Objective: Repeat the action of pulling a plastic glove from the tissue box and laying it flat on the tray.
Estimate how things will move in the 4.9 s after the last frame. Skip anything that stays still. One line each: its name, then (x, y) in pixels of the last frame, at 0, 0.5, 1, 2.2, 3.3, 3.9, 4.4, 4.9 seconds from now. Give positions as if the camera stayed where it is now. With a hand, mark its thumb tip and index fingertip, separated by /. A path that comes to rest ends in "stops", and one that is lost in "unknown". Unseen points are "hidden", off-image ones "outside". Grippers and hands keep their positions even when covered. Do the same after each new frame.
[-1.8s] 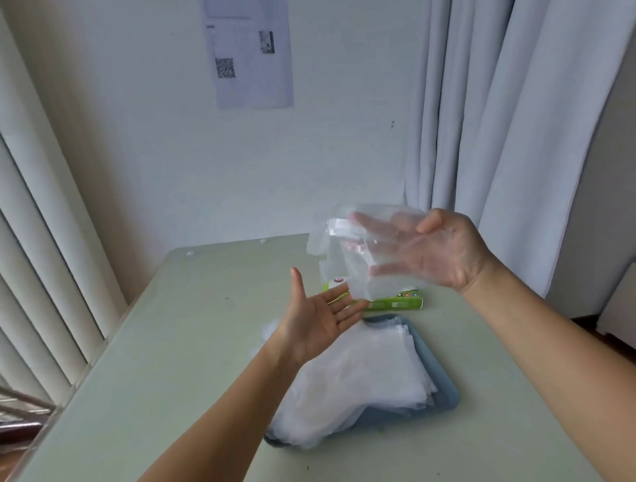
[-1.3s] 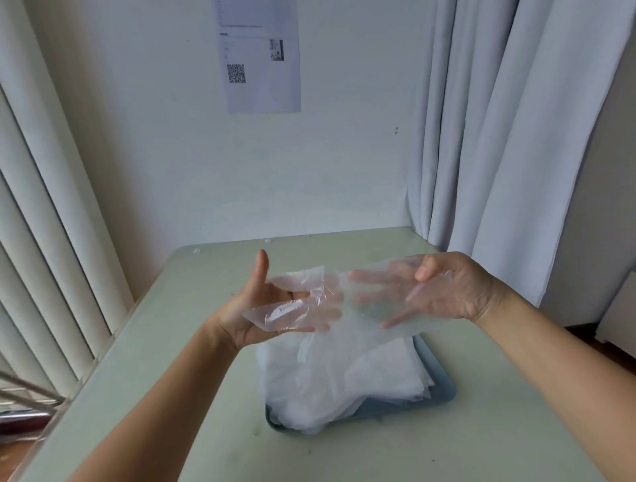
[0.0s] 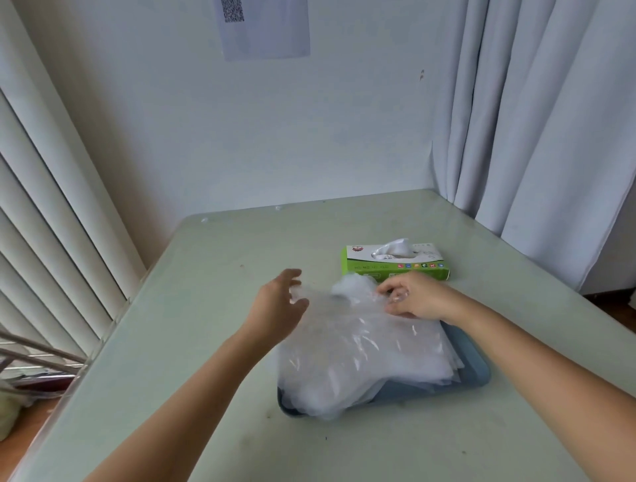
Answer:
clear plastic glove: (353, 338) (359, 336) (352, 341) (371, 343) stops
clear plastic glove: hidden hidden hidden hidden (399, 242) (386, 244) (431, 207) (438, 237)
left hand: (302, 299)/(299, 270) (368, 335)/(363, 305) (362, 376)/(352, 317) (372, 257)/(361, 244) (374, 267)/(360, 245) (374, 267)/(360, 245) (375, 267)/(360, 244) (422, 223)/(424, 230)
right hand: (386, 311)/(376, 296) (385, 312)/(372, 292) (372, 353)/(362, 310) (377, 252)/(381, 254) (410, 214)/(412, 210) (384, 234)/(382, 239) (448, 157)/(445, 154) (439, 174)/(433, 175)

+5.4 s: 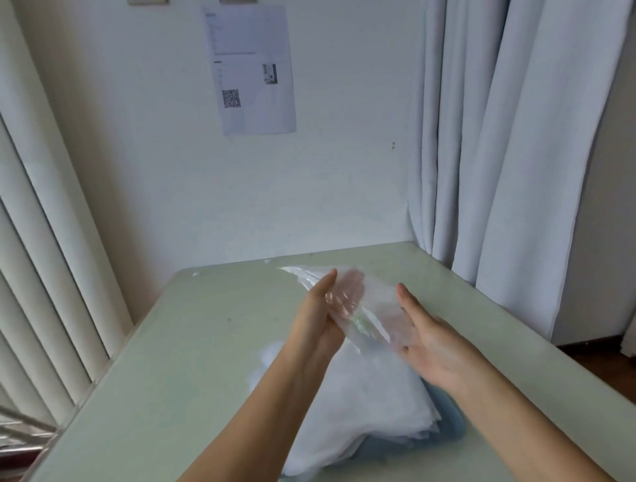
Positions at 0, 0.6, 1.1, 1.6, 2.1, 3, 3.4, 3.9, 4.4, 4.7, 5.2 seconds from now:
clear plastic glove: (358, 308) (337, 364) (338, 381) (346, 378) (340, 390) (331, 386) (336, 380) (337, 382) (331, 380) (336, 384) (333, 385)
left hand: (339, 273)/(357, 273) (269, 316)/(305, 344) (289, 391)/(293, 391) (302, 353)/(307, 359) (294, 365)/(288, 382) (385, 406)/(368, 349) (334, 416)/(362, 367) (368, 387)/(357, 385) (380, 414)/(366, 371) (360, 396)/(367, 381) (363, 412)/(359, 368)
right hand: (393, 289)/(372, 294) (378, 372)/(358, 357) (367, 356)/(348, 340) (374, 339)/(375, 346) (388, 376)/(397, 380) (380, 356)/(387, 360) (384, 366)/(395, 375) (387, 373)/(399, 384) (377, 353)/(360, 337) (391, 377)/(375, 393) (359, 367)/(341, 343)

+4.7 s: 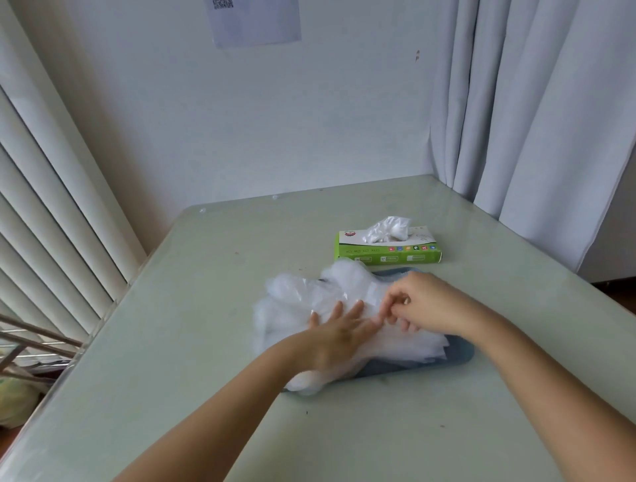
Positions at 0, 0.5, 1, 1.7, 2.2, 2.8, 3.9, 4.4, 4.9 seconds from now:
clear plastic glove: (343, 313) (340, 314) (351, 318) (356, 328) (356, 328) (356, 328) (356, 328) hidden hidden
clear plastic glove: hidden hidden hidden (379, 230) (371, 233) (418, 183) (339, 235) (338, 288) (344, 325)
left hand: (366, 323)/(374, 311) (369, 338)/(367, 298) (365, 349)/(341, 298) (346, 238)/(341, 224) (363, 246)/(353, 229) (370, 231)/(367, 221) (322, 224)/(330, 189) (272, 238)/(311, 269) (292, 302)/(291, 302)
right hand: (400, 306)/(381, 321) (366, 296)/(348, 273) (376, 352)/(367, 291) (380, 221)/(372, 209) (378, 220)/(379, 227) (420, 124)/(414, 128) (372, 222)/(350, 237) (355, 261)/(314, 211) (374, 298)/(380, 299)

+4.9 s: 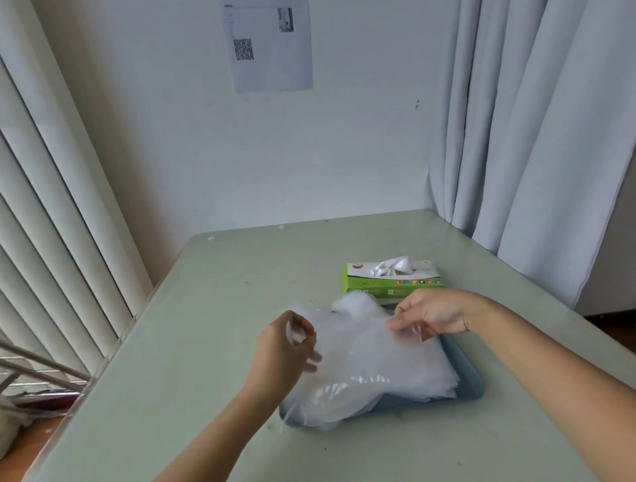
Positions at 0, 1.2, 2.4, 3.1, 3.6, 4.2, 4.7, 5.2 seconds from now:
clear plastic glove: (358, 358) (353, 345) (357, 351) (370, 369) stops
clear plastic glove: hidden hidden hidden (385, 267) (383, 269) (393, 261) (418, 204) (415, 270)
left hand: (309, 335)/(309, 335) (376, 372)/(383, 339) (368, 372)/(338, 320) (373, 274)/(366, 256) (383, 284)/(369, 263) (383, 284)/(367, 260) (383, 275)/(374, 262) (414, 273)/(419, 283)
right hand: (386, 332)/(393, 333) (359, 317)/(356, 312) (381, 376)/(385, 320) (389, 251)/(399, 267) (383, 271)/(387, 267) (399, 246)/(399, 244) (440, 170)/(439, 166) (400, 213)/(398, 212)

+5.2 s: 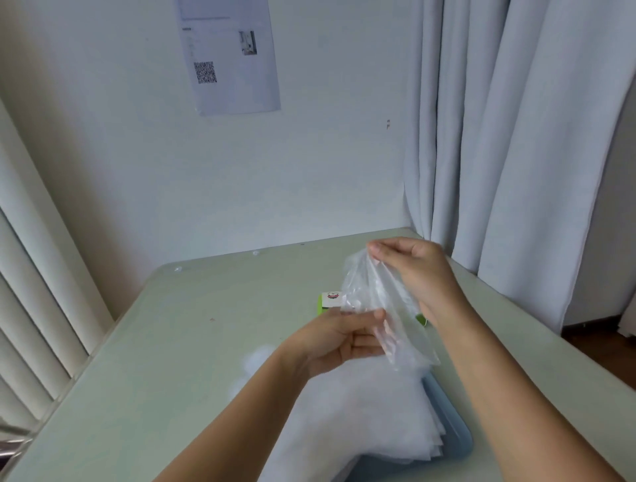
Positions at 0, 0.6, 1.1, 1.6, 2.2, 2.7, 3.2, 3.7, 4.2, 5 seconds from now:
clear plastic glove: (388, 308) (314, 293) (327, 399) (354, 407) (298, 394) (326, 406) (336, 399) (331, 397) (332, 404) (333, 398)
left hand: (386, 311)/(393, 322) (313, 305)/(336, 303) (263, 339)/(311, 351) (271, 325)/(319, 355) (273, 324)/(270, 342) (309, 350)/(293, 352) (366, 432)/(342, 377) (337, 402)/(343, 347) (284, 428)/(306, 376) (248, 473)/(277, 458)
right hand: (368, 245)/(366, 243) (349, 313)/(346, 301) (384, 398)/(336, 360) (395, 402)/(350, 385) (359, 352)/(356, 380) (380, 389)/(385, 410) (385, 385)/(386, 398) (381, 371)/(380, 384) (391, 384)/(396, 414) (397, 382)/(402, 398)

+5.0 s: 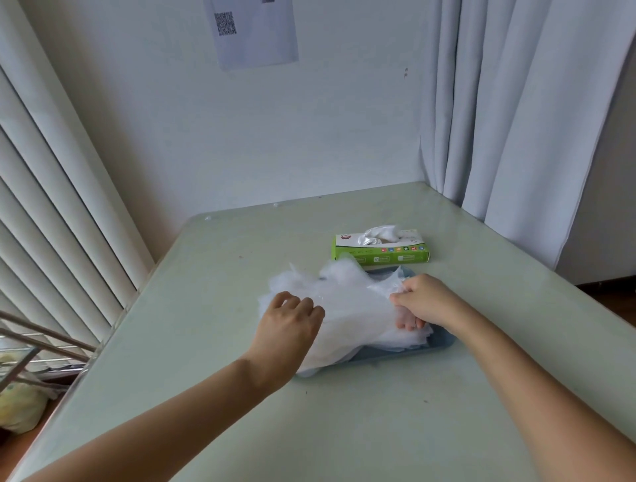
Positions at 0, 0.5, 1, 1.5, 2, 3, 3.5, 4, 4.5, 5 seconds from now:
clear plastic glove: (343, 310) (337, 314) (336, 307) (336, 310) (338, 319) (354, 331) stops
clear plastic glove: hidden hidden hidden hidden hidden (375, 242) (373, 241) (370, 224) (375, 204) (348, 232)
left hand: (276, 354)/(297, 344) (218, 319)/(240, 312) (367, 313)/(359, 288) (367, 323)/(343, 286) (340, 337)/(298, 292) (364, 263)/(350, 235) (360, 251)/(352, 236) (360, 251)/(352, 235) (348, 208)/(360, 236) (336, 219)/(348, 223)
right hand: (396, 297)/(400, 310) (394, 301)/(406, 312) (391, 305)/(410, 314) (361, 315)/(358, 284) (361, 336)/(359, 290) (380, 238)/(389, 244) (374, 235)/(380, 236) (364, 211)/(365, 214) (368, 161)/(368, 172) (402, 176)/(390, 216)

